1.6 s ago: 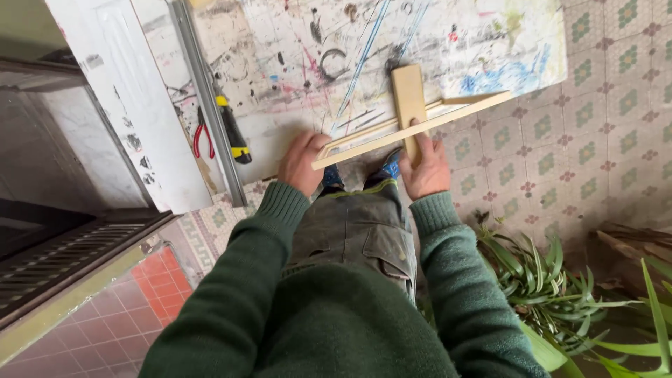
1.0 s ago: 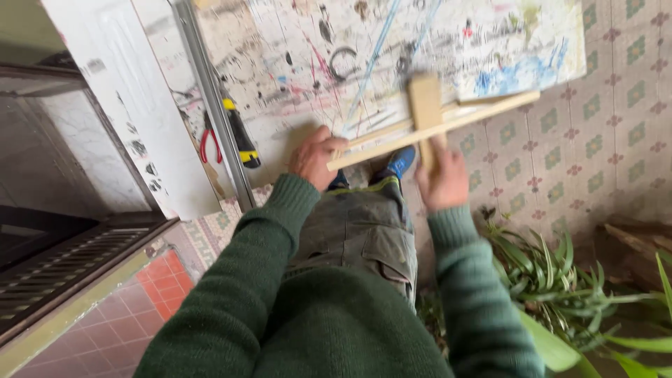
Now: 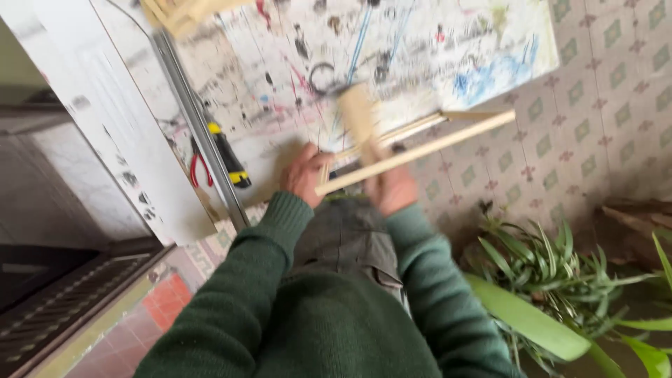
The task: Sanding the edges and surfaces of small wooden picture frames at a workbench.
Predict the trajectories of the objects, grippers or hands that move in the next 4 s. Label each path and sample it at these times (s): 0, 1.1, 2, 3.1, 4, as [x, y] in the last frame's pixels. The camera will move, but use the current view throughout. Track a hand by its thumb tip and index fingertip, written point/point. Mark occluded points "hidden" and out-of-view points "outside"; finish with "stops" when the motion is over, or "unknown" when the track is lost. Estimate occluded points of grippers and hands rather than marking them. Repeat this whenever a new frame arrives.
small wooden picture frame: [404, 144] [392, 136] [372, 82] [359, 77] [356, 72]
wooden sanding block: [363, 131] [413, 140] [415, 120] [367, 151] [345, 169]
left hand: [326, 170]/[333, 160] [326, 162]/[330, 153] [328, 160]/[319, 151] [318, 151]/[308, 131] [318, 152]/[309, 139]
right hand: [368, 172]/[372, 144] [419, 180]/[422, 151] [417, 166]/[425, 133] [389, 185]/[391, 149] [347, 210]/[352, 180]

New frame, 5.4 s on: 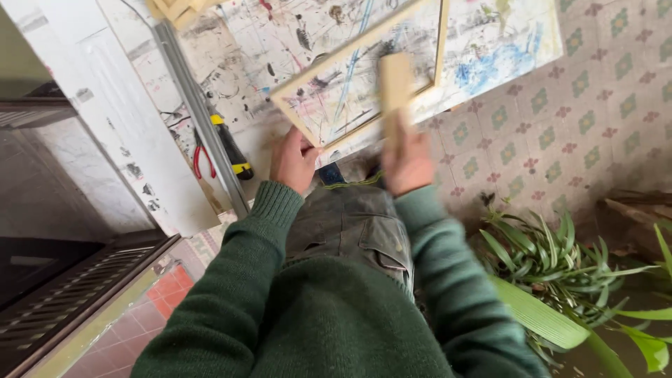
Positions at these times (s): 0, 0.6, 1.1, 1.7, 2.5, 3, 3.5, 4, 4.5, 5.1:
small wooden picture frame: [370, 76] [400, 134] [402, 137] [397, 129] [376, 97] [341, 76] [341, 82] [338, 86] [375, 112] [371, 102]
wooden sanding block: [396, 100] [356, 146] [397, 129] [330, 144] [405, 119] [437, 204] [492, 207] [476, 188] [399, 147] [389, 130]
left hand: [319, 150]/[310, 130] [313, 164]/[319, 156] [308, 169]/[319, 157] [309, 167]/[316, 156] [318, 154]/[311, 138] [309, 146]/[298, 148] [298, 34]/[293, 22] [286, 114]/[277, 103] [328, 147]/[322, 139] [320, 152]/[312, 138]
right hand: [388, 144]/[402, 111] [363, 191]/[367, 164] [386, 179]/[391, 149] [333, 188]/[338, 157] [396, 165]/[406, 139] [434, 243]/[446, 211] [481, 243]/[502, 214] [480, 224]/[493, 191] [413, 185]/[411, 152] [383, 162]/[395, 131]

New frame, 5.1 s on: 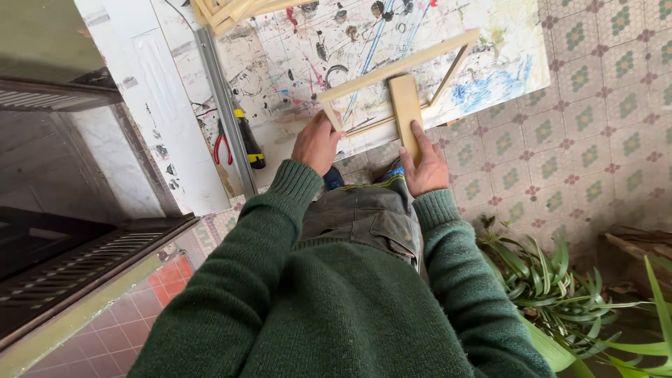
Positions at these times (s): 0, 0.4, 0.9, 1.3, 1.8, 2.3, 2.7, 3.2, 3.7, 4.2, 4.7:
small wooden picture frame: [395, 88] [374, 71] [368, 67] [366, 68] [366, 67] [363, 64] [364, 61] [367, 64] [367, 62] [361, 59] [355, 55]
wooden sanding block: [408, 118] [402, 119] [392, 111] [391, 108] [348, 129] [372, 145] [371, 146] [353, 162] [370, 118] [356, 132] [383, 133]
left hand: [341, 132]/[334, 118] [335, 120]/[328, 102] [332, 110]/[325, 95] [330, 112]/[323, 95] [328, 113]/[322, 97] [327, 111]/[321, 93] [327, 107]/[323, 90] [328, 106]/[322, 90] [328, 104]/[323, 89] [324, 105]/[319, 89] [318, 104]/[311, 91]
right hand: [400, 149]/[414, 119] [396, 156]/[402, 130] [391, 151]/[403, 122] [389, 149]/[400, 119] [360, 163]/[369, 137] [373, 180]/[380, 155] [371, 180]/[380, 154] [344, 196]/[357, 172] [368, 156]/[379, 133] [364, 171]/[369, 143] [398, 172]/[398, 142]

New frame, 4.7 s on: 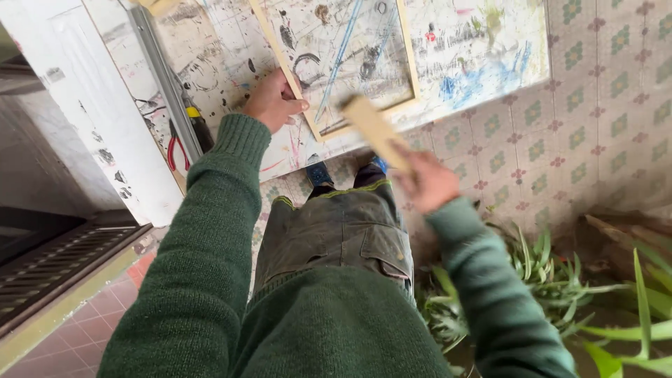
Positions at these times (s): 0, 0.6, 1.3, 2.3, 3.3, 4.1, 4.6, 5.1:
small wooden picture frame: [343, 48] [335, 49] [332, 44] [332, 42] [334, 41] [333, 42] [377, 90] [399, 117]
wooden sanding block: [378, 133] [407, 117] [389, 125] [396, 106] [403, 108] [395, 124] [410, 122] [408, 92]
left hand: [306, 105]/[298, 90] [300, 108]/[295, 96] [298, 110]/[290, 92] [295, 100]/[289, 90] [295, 103]/[289, 89] [296, 103]/[290, 88] [324, 134]/[314, 124] [324, 142]/[328, 138]
right hand: [396, 175]/[394, 144] [425, 155]/[424, 121] [409, 161]/[403, 132] [414, 143]/[411, 109] [424, 143]/[419, 111] [414, 162]/[410, 129] [415, 165]/[416, 136] [410, 143]/[421, 120]

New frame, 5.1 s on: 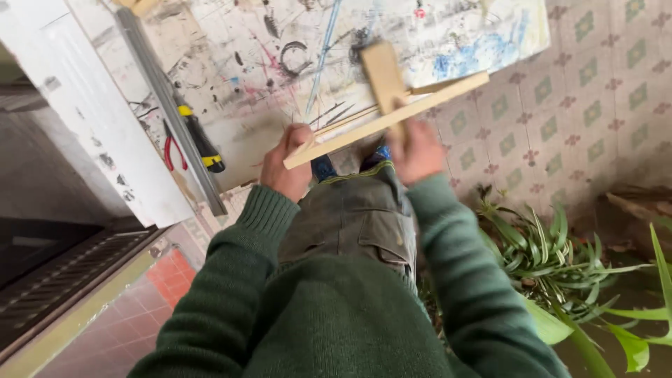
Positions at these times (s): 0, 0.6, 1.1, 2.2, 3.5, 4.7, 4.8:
small wooden picture frame: [378, 116] [380, 114] [381, 108] [404, 101] [406, 90] [390, 80] [390, 83]
wooden sanding block: [388, 89] [352, 115] [362, 130] [350, 95] [346, 125] [340, 124] [374, 128]
left hand: [306, 143]/[309, 139] [316, 143]/[311, 137] [309, 142]/[313, 133] [313, 144]/[320, 132] [319, 140]/[321, 126] [319, 134]/[314, 121] [317, 137]/[315, 127]
right hand: [393, 140]/[403, 117] [364, 154]/[372, 124] [374, 171]/[378, 140] [364, 132]/[370, 102] [357, 168]/[361, 139] [357, 163]/[359, 133] [379, 167]/[380, 136]

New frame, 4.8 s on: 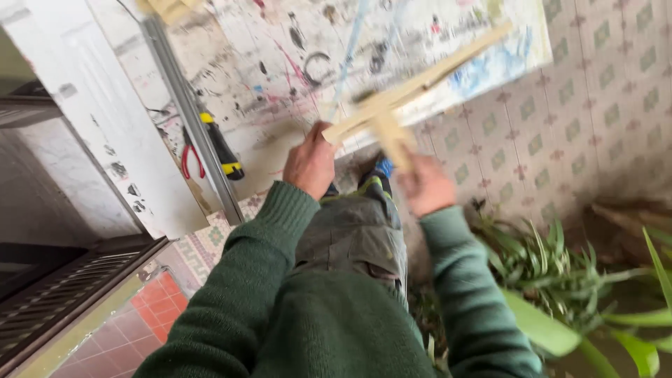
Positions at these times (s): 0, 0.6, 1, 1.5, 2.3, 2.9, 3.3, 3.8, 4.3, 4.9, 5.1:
small wooden picture frame: [407, 90] [369, 71] [340, 54] [341, 60] [334, 75] [353, 103] [405, 107] [409, 110] [360, 72] [354, 65] [354, 70]
wooden sanding block: [388, 134] [382, 106] [401, 108] [359, 159] [461, 243] [447, 191] [425, 106] [398, 109] [341, 136] [400, 102] [342, 137]
left hand: [335, 144]/[333, 134] [327, 135]/[318, 120] [314, 121]/[305, 106] [313, 118]/[305, 104] [291, 41]/[278, 11] [298, 148]/[291, 134] [337, 151]/[331, 144] [334, 153]/[327, 151] [313, 127]/[303, 106] [309, 124]/[300, 105] [306, 123]/[300, 104]
right hand: [394, 173]/[395, 143] [390, 145]/[402, 113] [400, 152]/[410, 119] [371, 199]/[372, 170] [455, 276]/[469, 251] [449, 229]/[458, 195] [426, 142]/[435, 114] [396, 151]/[407, 124] [354, 174]/[355, 147] [400, 143]/[410, 114] [353, 178]/[355, 149]

